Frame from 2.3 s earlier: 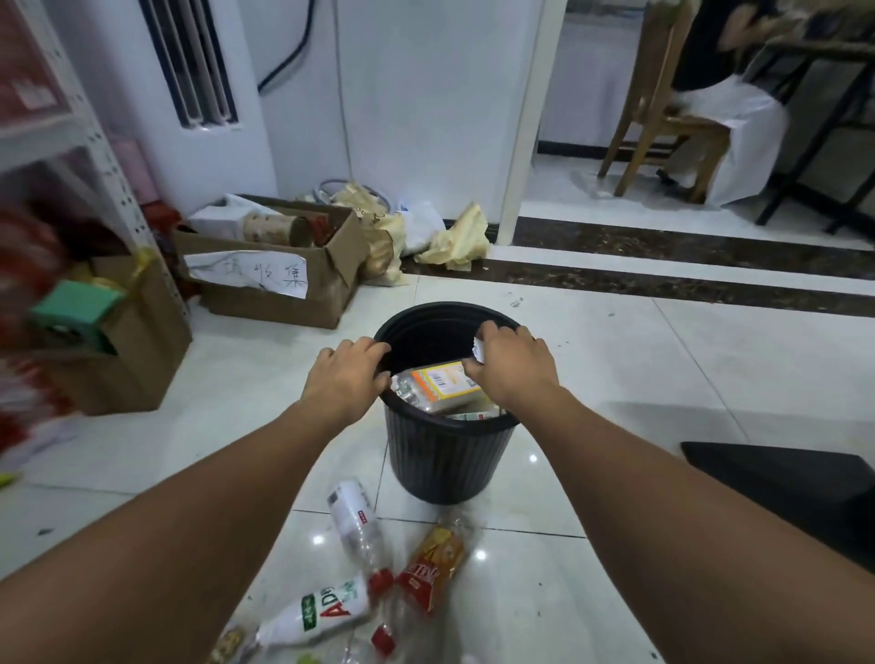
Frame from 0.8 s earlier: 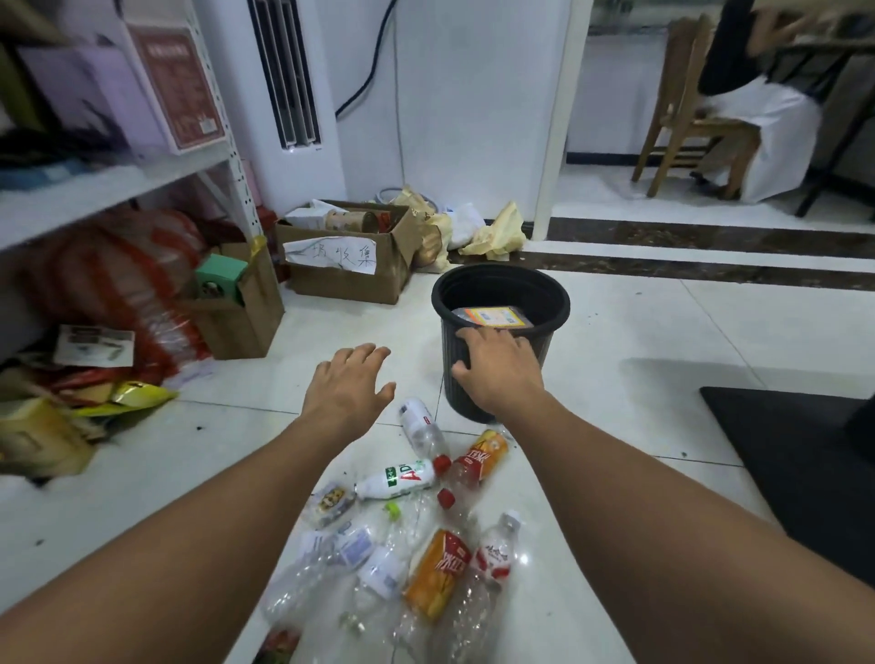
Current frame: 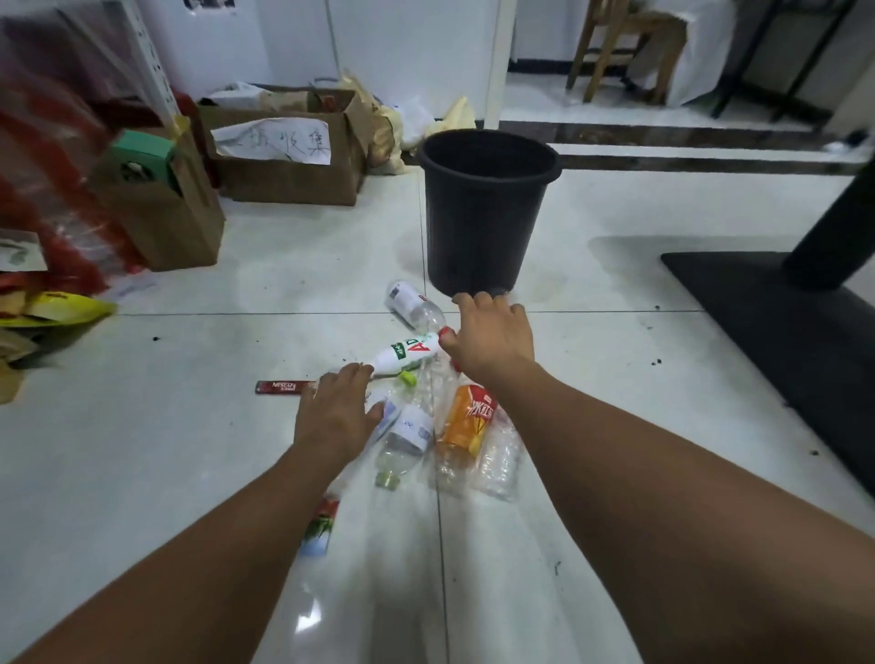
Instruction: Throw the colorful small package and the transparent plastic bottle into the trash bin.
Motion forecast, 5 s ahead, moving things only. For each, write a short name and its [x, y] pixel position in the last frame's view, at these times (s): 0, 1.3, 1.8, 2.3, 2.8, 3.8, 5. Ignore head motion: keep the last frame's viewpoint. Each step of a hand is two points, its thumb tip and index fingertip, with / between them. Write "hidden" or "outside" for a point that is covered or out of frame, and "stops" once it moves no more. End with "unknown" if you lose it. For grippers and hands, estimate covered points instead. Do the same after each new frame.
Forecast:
colorful small package: [321, 526] [307, 528] [221, 455] [229, 469] [227, 432] [478, 127] hidden
clear bottle with green cap: [381, 412] [381, 412] [381, 412] [330, 445] [407, 360] [722, 63] [563, 105]
left hand: [381, 394]/[368, 359] [288, 557]/[283, 543] [221, 470]/[196, 441] [223, 475]/[210, 458] [224, 438]/[205, 431] [496, 119]/[457, 109] [482, 155]/[471, 131]
right hand: [447, 324]/[460, 295] [398, 403]/[406, 368] [355, 448]/[313, 408] [339, 459]/[299, 421] [375, 394]/[349, 348] [664, 81]/[659, 5] [536, 112]/[532, 74]

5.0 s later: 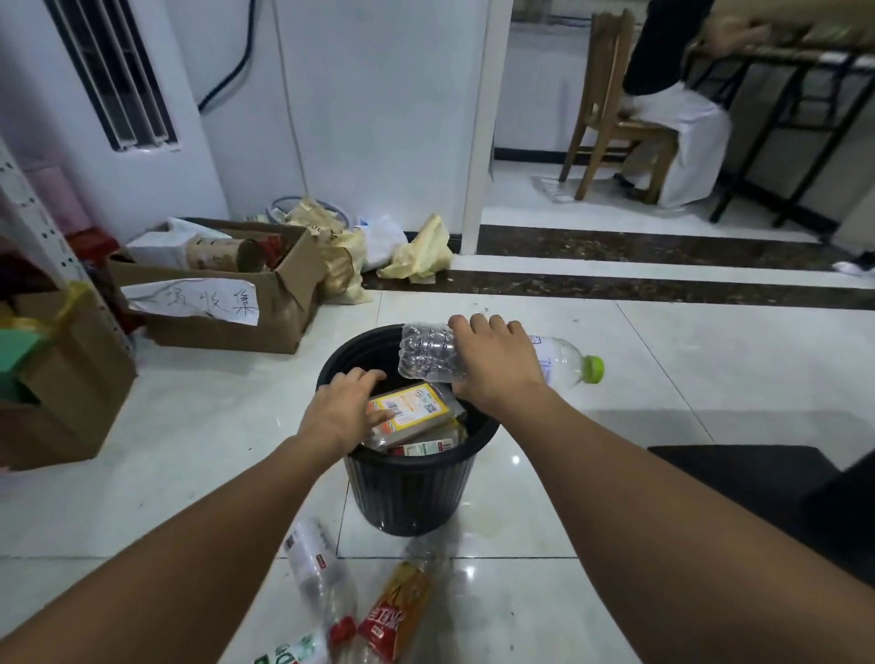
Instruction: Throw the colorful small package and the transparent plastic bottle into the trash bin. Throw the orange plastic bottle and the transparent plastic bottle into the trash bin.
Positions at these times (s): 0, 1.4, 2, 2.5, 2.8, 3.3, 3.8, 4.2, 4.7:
clear bottle with green cap: [495, 359] [402, 410] stops
left hand: [393, 406]/[385, 365] [312, 395]/[309, 366] [293, 386]/[286, 354] [306, 525]/[300, 464] [343, 650]/[332, 583] outside/[345, 655] outside outside outside
right hand: [456, 372]/[454, 320] [407, 445]/[373, 383] [402, 388]/[406, 351] [426, 533]/[444, 474] [432, 638]/[452, 573] outside/[448, 625] outside outside outside

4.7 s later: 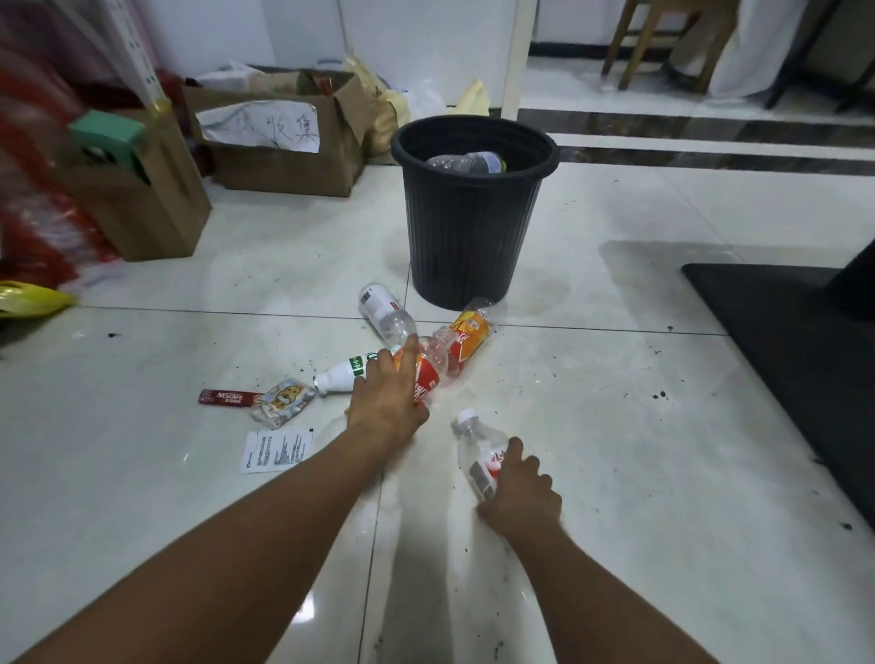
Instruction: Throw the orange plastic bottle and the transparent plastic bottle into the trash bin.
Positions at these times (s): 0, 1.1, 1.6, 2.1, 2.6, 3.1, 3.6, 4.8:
capless orange-label bottle: [407, 379] [426, 121] [488, 103] [492, 128] [511, 133] [517, 154] [507, 149] [507, 149]
clear bottle with white cap and red-white label: [492, 468] [606, 95] [656, 16] [571, 75] [574, 95] [565, 107] [509, 88] [431, 140]
left hand: [426, 400]/[408, 328] [446, 151]/[429, 70] [511, 127]/[484, 66] [523, 141]/[492, 113] [528, 146]/[500, 117] [524, 177]/[497, 135] [404, 64]/[391, 54] [412, 30]/[405, 10]
right hand: [482, 488]/[512, 447] [594, 127]/[641, 51] [651, 28]/outside [568, 82]/[595, 23] [565, 108]/[595, 50] [556, 125]/[580, 68] [491, 84]/[521, 50] [504, 56]/[516, 37]

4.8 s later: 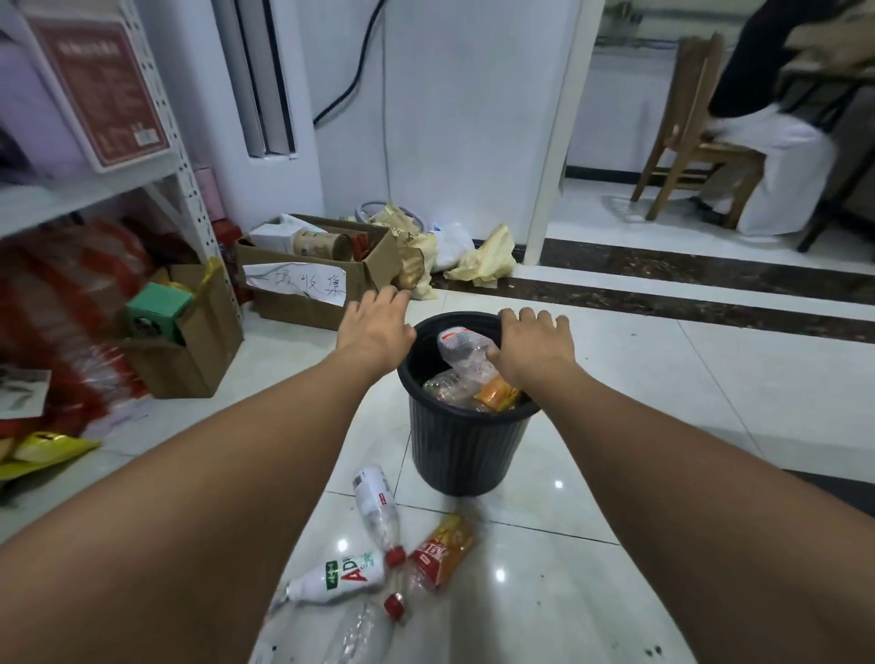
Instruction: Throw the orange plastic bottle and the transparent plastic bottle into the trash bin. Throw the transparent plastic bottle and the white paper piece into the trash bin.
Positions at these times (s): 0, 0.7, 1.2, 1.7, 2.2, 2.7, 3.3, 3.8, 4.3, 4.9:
capless clear bottle with white label: [358, 637] [358, 637] [358, 637] outside [266, 571] [208, 555] [214, 528] [346, 426] [424, 319] [472, 367]
white printed paper piece: hidden outside outside outside outside outside [264, 620] [459, 435] [553, 342] [540, 313]
left hand: [407, 316]/[406, 289] [390, 402]/[381, 364] [342, 580]/[332, 533] outside/[327, 635] [253, 628]/[250, 573] [193, 608]/[186, 555] [200, 581]/[182, 530] [336, 466]/[324, 417] [424, 355]/[406, 301] [459, 374]/[489, 337]
right hand: [490, 339]/[506, 312] [464, 378]/[474, 335] [397, 510]/[416, 462] [379, 556]/[399, 510] [357, 594]/[373, 547] outside/[243, 636] [255, 636]/[264, 613] [474, 443]/[470, 434] [578, 349]/[571, 340] [558, 317]/[549, 315]

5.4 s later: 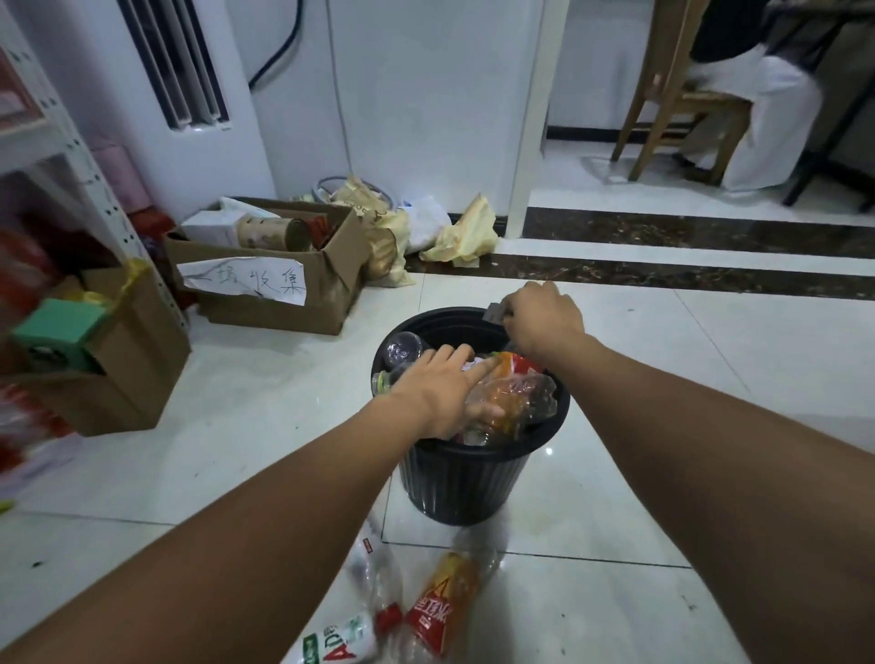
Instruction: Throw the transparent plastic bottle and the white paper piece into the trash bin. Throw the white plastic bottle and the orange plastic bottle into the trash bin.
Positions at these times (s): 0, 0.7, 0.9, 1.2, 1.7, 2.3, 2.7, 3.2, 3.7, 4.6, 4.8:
capless clear bottle with white label: [472, 398] [446, 396] stops
white printed paper piece: [495, 314] [456, 358] hidden hidden hidden hidden hidden hidden hidden hidden hidden
white AD drink bottle: [332, 643] [332, 643] [332, 643] [332, 643] [332, 643] [330, 644] [315, 657] [315, 625] [325, 625] [387, 574] [412, 524]
orange-label bottle with red cap: [442, 602] [442, 602] [442, 602] [442, 602] [442, 602] [442, 602] [433, 611] [436, 605] [459, 641] [559, 590] [594, 531]
left hand: [500, 400]/[497, 346] [403, 342]/[397, 308] [382, 359]/[368, 324] [338, 434]/[324, 399] [329, 558]/[320, 521] outside/[330, 612] outside/[315, 635] [294, 656]/[317, 605] [306, 653]/[328, 601] [376, 602]/[388, 548] [404, 553]/[410, 498]
right hand: [513, 312]/[509, 307] [461, 350]/[463, 321] [448, 353]/[453, 324] [412, 386]/[402, 361] [383, 526]/[366, 494] [403, 626]/[417, 569] [435, 653]/[430, 578] [416, 628]/[405, 575] outside/[434, 620] [527, 630]/[557, 567] [554, 561]/[588, 500]

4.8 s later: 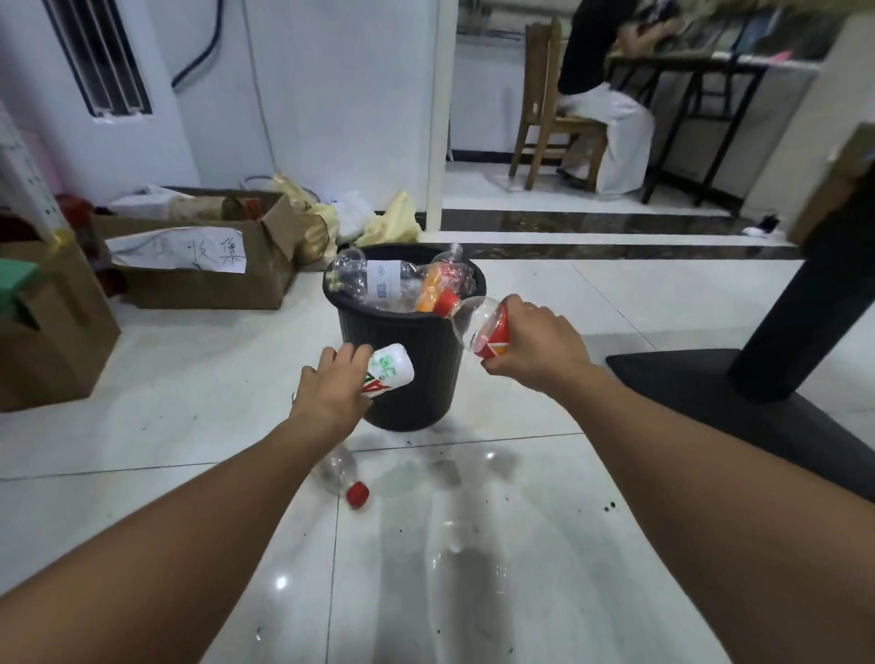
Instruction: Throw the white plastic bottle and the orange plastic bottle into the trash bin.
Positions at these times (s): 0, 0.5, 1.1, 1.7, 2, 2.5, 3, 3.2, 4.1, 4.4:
white AD drink bottle: [372, 374] [409, 233] [415, 226] [409, 263] [395, 239] hidden hidden hidden hidden hidden
orange-label bottle with red cap: [507, 335] [545, 194] [513, 149] [420, 173] [415, 199] [391, 241] stops
left hand: [368, 393]/[368, 350] [401, 258]/[406, 205] [411, 244]/[418, 212] [406, 266]/[421, 245] [396, 230]/[398, 231] [300, 191]/[297, 200] [322, 193]/[319, 170] [337, 166]/[327, 138] [371, 158]/[344, 111] [299, 192]/[276, 150]
right hand: [482, 359]/[501, 313] [527, 217]/[546, 170] [497, 167]/[514, 129] [400, 181]/[423, 150] [397, 202]/[417, 175] [385, 259]/[380, 218] [396, 231]/[386, 196] [414, 166]/[407, 144] [513, 125]/[507, 104] [438, 166]/[437, 143]

